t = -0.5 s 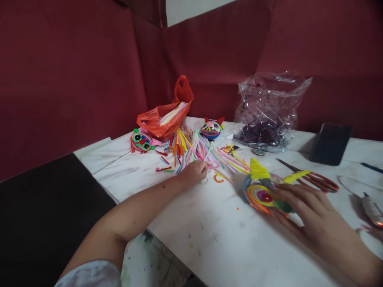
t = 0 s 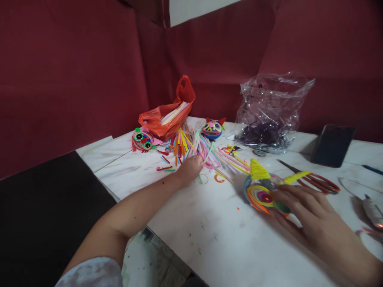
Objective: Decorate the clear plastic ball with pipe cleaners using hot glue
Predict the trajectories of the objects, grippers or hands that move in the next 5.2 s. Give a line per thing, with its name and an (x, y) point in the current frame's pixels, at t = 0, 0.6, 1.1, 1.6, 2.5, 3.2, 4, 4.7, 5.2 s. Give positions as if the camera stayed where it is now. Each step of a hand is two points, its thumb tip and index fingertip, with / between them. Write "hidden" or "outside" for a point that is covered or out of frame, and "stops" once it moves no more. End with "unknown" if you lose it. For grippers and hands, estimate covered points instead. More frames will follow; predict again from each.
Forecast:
light blue pipe cleaner: hidden hidden hidden hidden (206, 190) (285, 188) (320, 215) (316, 216) (335, 220)
left hand: (203, 163)/(201, 168) (189, 159)/(189, 150) (177, 147)/(180, 145) (188, 158)/(191, 160) (192, 176)/(192, 174) (255, 179)/(253, 181) (256, 183)/(246, 181) (255, 184)/(247, 181) (260, 187)/(253, 184)
right hand: (276, 211)/(269, 197) (274, 211)/(267, 195) (274, 209)/(267, 194) (274, 210)/(268, 194) (287, 210)/(281, 195) (292, 193)/(285, 195) (290, 195)/(289, 200) (289, 204)/(275, 199) (293, 197)/(282, 194)

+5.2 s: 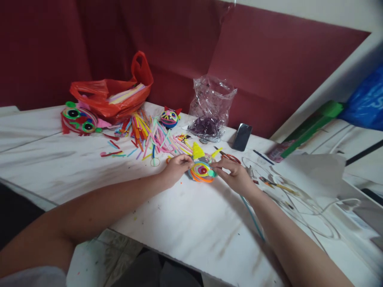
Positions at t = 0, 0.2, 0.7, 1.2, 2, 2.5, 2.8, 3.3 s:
light blue pipe cleaner: (230, 179) (232, 180) (228, 182) (230, 182) (207, 143) hidden hidden hidden
left hand: (196, 165)/(192, 164) (194, 164)/(192, 163) (194, 162)/(189, 164) (194, 168)/(197, 164) (163, 132)/(164, 136) (157, 140)/(154, 146) (159, 141)/(155, 146) (159, 145)/(163, 147)
right hand: (213, 169)/(208, 169) (213, 169)/(208, 168) (213, 173)/(204, 172) (216, 171)/(208, 169) (241, 161)/(238, 159) (215, 172)/(211, 170) (215, 172)/(210, 170) (212, 174)/(207, 173)

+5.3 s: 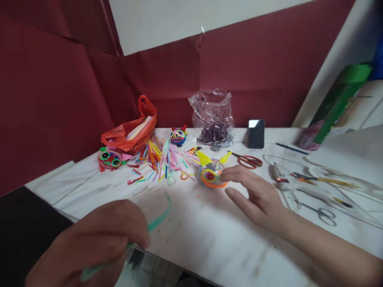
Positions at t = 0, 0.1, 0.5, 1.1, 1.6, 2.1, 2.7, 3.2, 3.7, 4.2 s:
teal green pipe cleaner: hidden hidden (224, 167) (228, 174) (229, 172) (229, 172) (236, 175) (226, 172) stops
right hand: (227, 192)/(218, 184) (224, 214)/(210, 188) (230, 168)/(230, 172) (227, 173)/(225, 176) (228, 171)/(223, 172) (230, 170)/(224, 171) (227, 173)/(220, 175) (229, 173)/(224, 175) stops

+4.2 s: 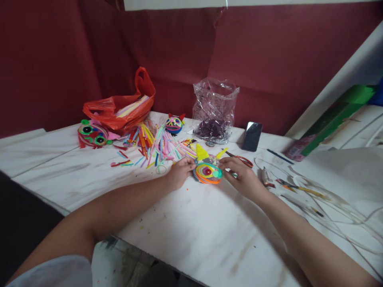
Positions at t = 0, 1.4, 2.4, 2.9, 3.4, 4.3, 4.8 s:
pipe-cleaner decorated ball with yellow ears: (208, 170) (209, 167) (209, 167) (209, 167) (209, 166) (209, 165) (201, 166)
teal green pipe cleaner: (219, 168) (221, 170) (221, 173) (221, 175) (224, 165) (228, 164) (228, 182)
left hand: (198, 166)/(192, 165) (197, 168)/(197, 166) (199, 167)/(197, 167) (202, 169)/(192, 162) (204, 170)/(196, 160) (208, 175)/(202, 158) (201, 169)/(194, 155)
right hand: (224, 171)/(219, 171) (223, 170)/(218, 171) (219, 170)/(212, 170) (216, 173)/(211, 174) (227, 165)/(221, 166) (226, 164)/(228, 170) (219, 182)/(218, 184)

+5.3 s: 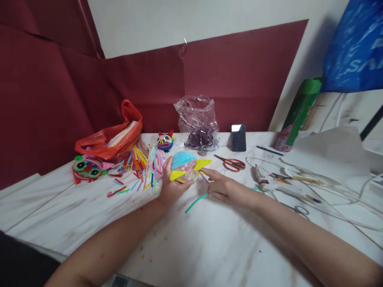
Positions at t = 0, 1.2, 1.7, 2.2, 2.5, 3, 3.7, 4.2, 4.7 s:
teal green pipe cleaner: (215, 191) (229, 171) (228, 177) (235, 162) (214, 190) (211, 180) stops
right hand: (208, 195)/(207, 198) (216, 181)/(215, 173) (214, 189)/(214, 178) (225, 157)/(225, 168) (206, 184)/(206, 191) (213, 181)/(212, 190) (211, 180)/(213, 189) (211, 181)/(212, 189) (208, 178)/(209, 181)

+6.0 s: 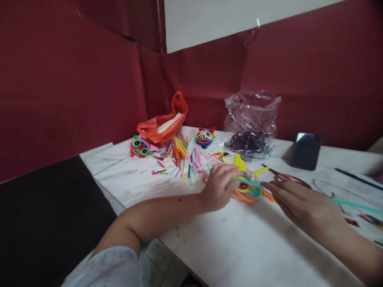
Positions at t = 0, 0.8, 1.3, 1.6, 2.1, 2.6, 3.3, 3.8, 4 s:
left hand: (238, 182)/(243, 175) (209, 157)/(209, 158) unknown
right hand: (276, 196)/(259, 187) (263, 203)/(257, 202) (261, 199)/(252, 195) (259, 200)/(252, 197) (257, 189)/(257, 188) (250, 193)/(247, 194) (250, 194)/(242, 188) (245, 201)/(238, 194) (245, 202)/(238, 196)

